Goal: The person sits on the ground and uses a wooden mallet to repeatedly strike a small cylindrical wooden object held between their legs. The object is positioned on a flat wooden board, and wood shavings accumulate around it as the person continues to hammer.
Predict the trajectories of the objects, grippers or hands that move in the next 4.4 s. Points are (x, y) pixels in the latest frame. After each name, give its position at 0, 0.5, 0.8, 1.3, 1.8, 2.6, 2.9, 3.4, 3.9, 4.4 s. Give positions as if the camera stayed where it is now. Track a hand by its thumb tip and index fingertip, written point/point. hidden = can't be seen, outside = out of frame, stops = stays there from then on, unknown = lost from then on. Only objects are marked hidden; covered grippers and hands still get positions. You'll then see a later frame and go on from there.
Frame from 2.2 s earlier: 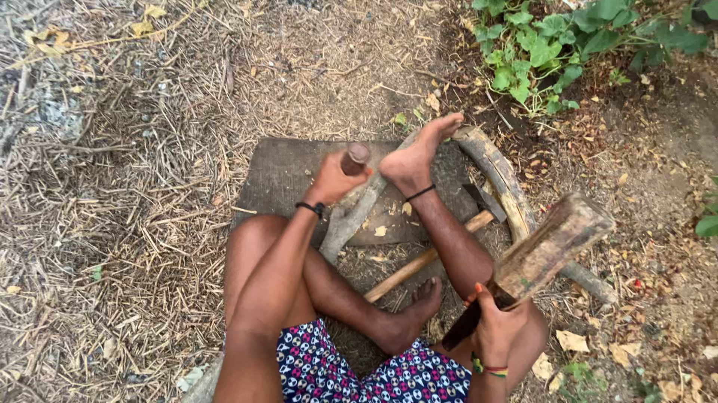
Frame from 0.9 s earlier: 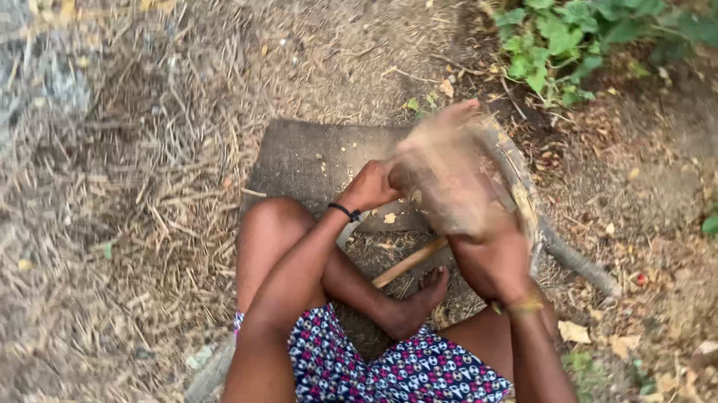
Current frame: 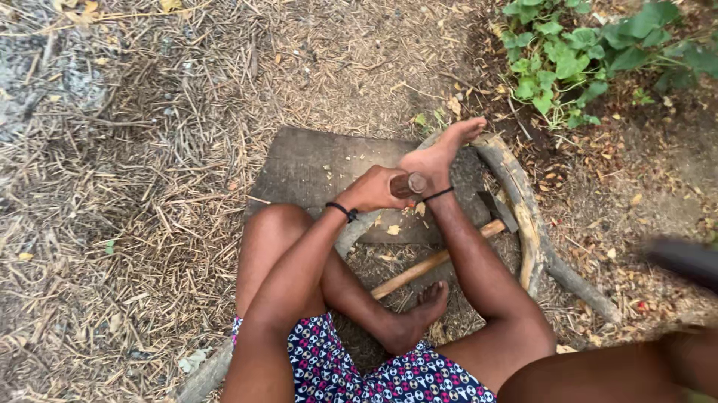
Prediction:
wooden-handled chisel: (406, 186) (403, 192) (407, 187) (399, 194) (364, 154) (381, 178) (387, 183) (344, 185) (412, 210) (380, 189)
wooden mallet: (687, 263) (518, 246) (677, 305) (443, 215) (435, 285) (417, 257) stops
metal-headed hammer: (435, 260) (435, 260) (435, 260) (435, 260) (435, 260) (435, 260) (435, 260) (435, 260) (578, 242) (569, 253)
left hand: (409, 207)/(407, 189) (407, 208)/(409, 182) (411, 206)/(405, 189) (407, 207)/(403, 199) (383, 167)/(374, 158) (388, 190)/(385, 174) (395, 197)/(392, 181) (370, 196)/(361, 193) (414, 229)/(421, 208) (392, 205)/(390, 196)
right hand: (408, 141)/(480, 122) (478, 267)/(505, 242) (483, 121)/(478, 136) (440, 266)/(457, 236) (415, 311)/(424, 306) (490, 120)/(485, 134) (484, 113)/(476, 121) (471, 110)/(466, 116) (488, 105)/(478, 119) (474, 106)/(469, 112)

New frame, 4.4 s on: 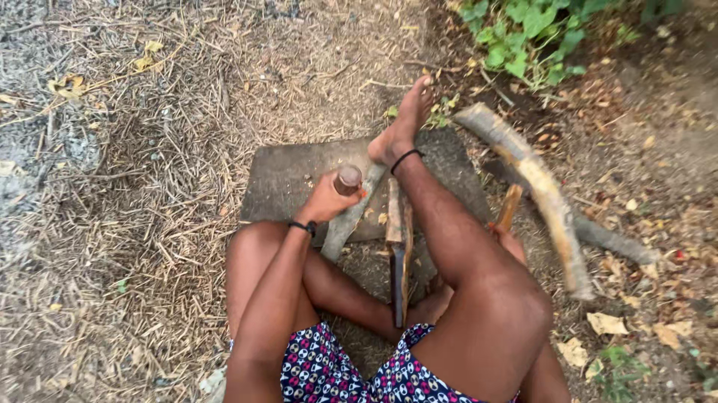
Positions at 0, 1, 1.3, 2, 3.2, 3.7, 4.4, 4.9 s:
wooden-handled chisel: (347, 181) (341, 174) (342, 173) (342, 174) (370, 178) (379, 186) (386, 197) (376, 194)
wooden mallet: (398, 241) (398, 241) (398, 241) (398, 241) (468, 234) (647, 314) (473, 240) (668, 265)
metal-headed hammer: (509, 208) (548, 317) (528, 384) (507, 348) stops
left hand: (362, 195)/(358, 186) (359, 186)/(354, 178) (358, 189)/(351, 182) (357, 189)/(350, 176) (378, 196)/(377, 178) (382, 210)/(383, 194) (382, 217)/(384, 204) (377, 213)/(378, 196)
right hand: (424, 80)/(428, 87) (416, 75)/(418, 71) (422, 86)/(429, 91) (372, 143)/(430, 97) (403, 94)/(432, 85) (383, 107)/(425, 86) (443, 289)/(455, 277) (418, 86)/(429, 97)

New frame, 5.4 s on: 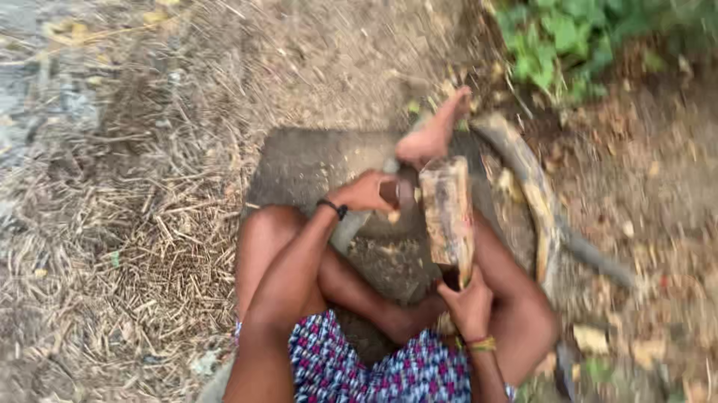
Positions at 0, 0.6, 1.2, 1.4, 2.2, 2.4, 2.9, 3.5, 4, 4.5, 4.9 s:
wooden-handled chisel: (394, 193) (394, 181) (371, 166) (321, 132) (391, 177) (398, 184) (407, 191) (396, 179) (386, 179) (395, 186) (390, 180)
wooden mallet: (450, 229) (661, 277) (440, 232) (468, 257) (517, 254) (536, 252) (655, 331) (623, 263) (557, 244) (665, 290) (470, 239)
left hand: (395, 210)/(399, 183) (397, 201)/(395, 184) (378, 179)/(378, 167) (346, 142)/(339, 137) (396, 195)/(395, 182) (398, 203)/(399, 187) (405, 207)/(408, 190) (401, 196)/(398, 180) (393, 201)/(396, 185) (395, 207)/(397, 190) (395, 192)/(397, 173)
right hand: (442, 285)/(465, 270) (448, 82)/(460, 89) (429, 277)/(448, 266) (438, 295)/(447, 293) (464, 298)/(476, 296) (467, 292)/(482, 290) (458, 107)/(461, 115) (445, 201)/(466, 192) (476, 294)/(509, 287) (431, 133)/(458, 124) (436, 289)/(451, 282)

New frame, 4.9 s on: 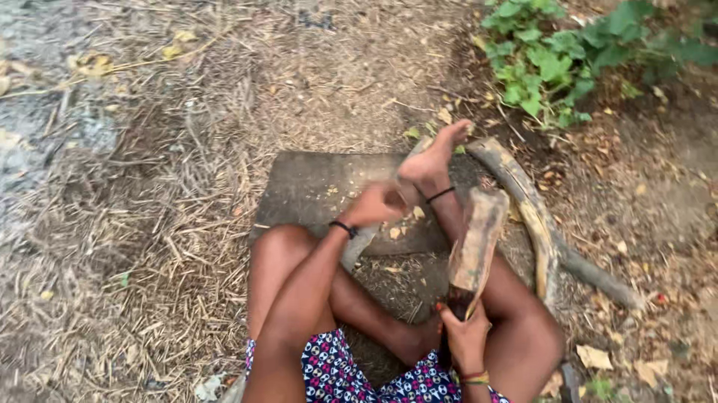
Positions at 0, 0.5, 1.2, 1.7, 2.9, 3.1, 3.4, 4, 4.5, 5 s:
wooden-handled chisel: (397, 198) (383, 175) (384, 172) (395, 180) (401, 195) (397, 190) (399, 195) (391, 199) stops
wooden mallet: (473, 257) (471, 291) (463, 286) (462, 287) (668, 370) (713, 321) (591, 200) (681, 378) (656, 306) (540, 251)
left hand: (402, 209)/(403, 192) (407, 190)/(384, 155) (404, 184)/(396, 167) (410, 193)/(404, 177) (410, 213)/(406, 198) (409, 207)/(403, 193) (404, 214)/(402, 197) (400, 213)/(396, 200) (407, 213)/(398, 202) (400, 214)/(398, 200)
right hand: (442, 305)/(456, 299) (440, 328)/(444, 327) (431, 331)/(438, 330) (431, 331)/(437, 331) (458, 115)/(459, 131) (463, 111)/(462, 127) (455, 251)/(466, 239) (459, 160)/(488, 149) (436, 132)/(460, 127) (470, 302)/(499, 290)

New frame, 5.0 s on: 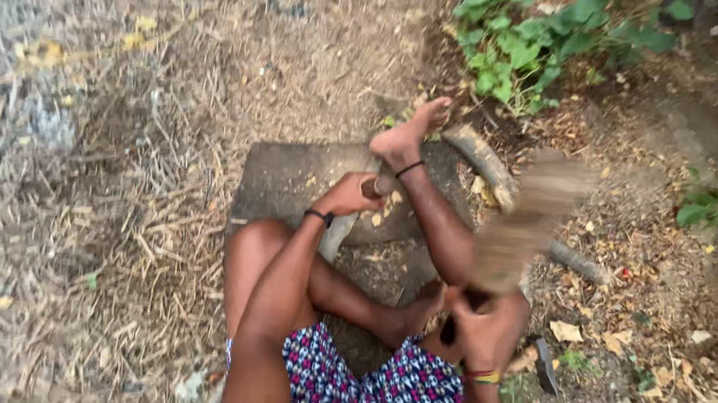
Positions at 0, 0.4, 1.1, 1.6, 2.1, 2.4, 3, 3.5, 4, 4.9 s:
wooden-handled chisel: (376, 188) (373, 188) (350, 170) (363, 181) (375, 188) (376, 190) (366, 196) (332, 155) (355, 176) (372, 192)
wooden mallet: (516, 241) (478, 247) (428, 255) (443, 271) (609, 298) (665, 305) (413, 233) (468, 269) (437, 264) (440, 263)
left hand: (383, 208)/(381, 194) (381, 206)/(377, 195) (365, 179)/(364, 173) (378, 195)/(374, 182) (385, 203)/(382, 189) (385, 205)/(379, 195) (373, 217)/(369, 210) (354, 163)/(326, 142) (369, 192)/(364, 174) (380, 209)/(379, 192)
right hand: (451, 292)/(479, 279) (421, 95)/(440, 106) (412, 311)/(422, 301) (414, 318)/(423, 316) (532, 304)/(534, 307) (480, 145)/(491, 143) (422, 292)/(442, 277) (445, 319)/(452, 316) (420, 316)/(431, 311) (421, 316)/(432, 312)

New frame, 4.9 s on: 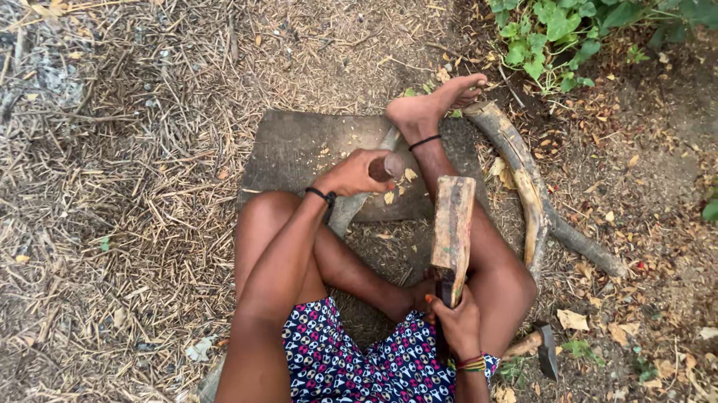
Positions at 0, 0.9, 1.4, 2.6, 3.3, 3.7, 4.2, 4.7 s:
wooden-handled chisel: (384, 169) (380, 158) (386, 164) (373, 177) (359, 140) (376, 152) (382, 161) (388, 167)
wooden mallet: (451, 244) (669, 323) (623, 246) (421, 185) (496, 269) (465, 260) (473, 259) (551, 276)
left hand: (391, 188)/(391, 169) (387, 182)/(389, 164) (394, 185)/(394, 164) (390, 194)/(394, 166) (386, 150)/(358, 126) (399, 169)/(380, 140) (403, 176)/(385, 153) (394, 190)/(390, 173)
right hand: (429, 297)/(440, 293) (676, 318)/(707, 304) (452, 118)/(469, 118) (444, 240)/(463, 216) (458, 311)/(464, 302) (439, 306)/(447, 300) (443, 303)/(449, 300) (477, 309)/(517, 296)

